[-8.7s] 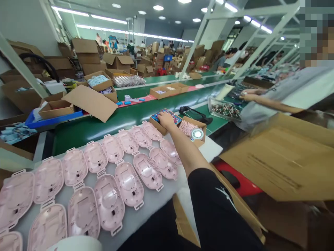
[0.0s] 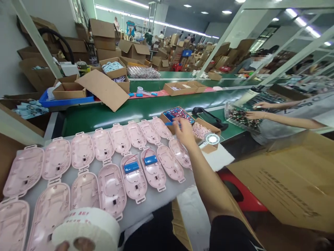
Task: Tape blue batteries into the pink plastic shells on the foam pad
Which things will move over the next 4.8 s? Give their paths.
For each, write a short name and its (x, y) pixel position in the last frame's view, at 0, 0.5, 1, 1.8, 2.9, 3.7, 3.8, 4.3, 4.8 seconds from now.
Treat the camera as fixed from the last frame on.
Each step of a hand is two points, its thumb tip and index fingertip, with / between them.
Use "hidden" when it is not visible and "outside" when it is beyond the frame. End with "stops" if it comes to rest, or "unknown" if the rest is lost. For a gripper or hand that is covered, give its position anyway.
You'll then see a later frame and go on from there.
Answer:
white tape roll: hidden hidden (97, 243) (116, 220) (116, 242) (118, 230) stops
blue battery: (178, 123) (160, 123) (161, 127) (139, 196) (153, 202) (162, 190) (163, 189) (163, 190) (167, 190)
pink plastic shell: (161, 128) (161, 128) (161, 128) (138, 166) (140, 157) stops
right hand: (175, 122)/(172, 120) (160, 127)/(161, 123) (163, 127)/(160, 125) (141, 212)/(136, 189) (157, 210)/(148, 191) (165, 194)/(159, 180) (166, 193)/(161, 180) (165, 193)/(159, 181) (169, 186)/(162, 173)

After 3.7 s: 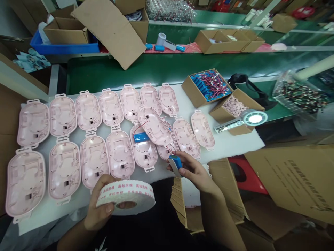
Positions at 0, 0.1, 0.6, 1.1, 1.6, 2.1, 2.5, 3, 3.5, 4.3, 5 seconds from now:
white tape roll: (126, 197) (126, 197) (127, 197) (127, 198) (128, 198) (129, 198) (129, 197) (130, 197) (129, 199) (116, 207) (120, 205)
blue battery: (175, 165) (176, 164) (175, 165) (180, 165) (187, 157) (182, 154) (183, 155) (180, 162) (205, 167) (158, 148) (168, 123)
left hand: (111, 206)/(115, 190) (110, 206)/(115, 188) (112, 204)/(116, 190) (111, 206)/(117, 190) (113, 204)/(118, 191) (114, 205)/(119, 189) (113, 205)/(119, 190) (116, 203)/(121, 188) (115, 204)/(117, 189) (100, 212)/(108, 196) (104, 208)/(112, 192)
right hand: (178, 169)/(173, 154) (179, 168)/(174, 154) (178, 168)/(172, 155) (185, 163)/(176, 147) (191, 152)/(179, 145) (187, 151)/(179, 141) (187, 152)/(181, 141) (184, 162)/(179, 148) (197, 174)/(207, 154) (158, 156)/(153, 132) (162, 126)/(167, 117)

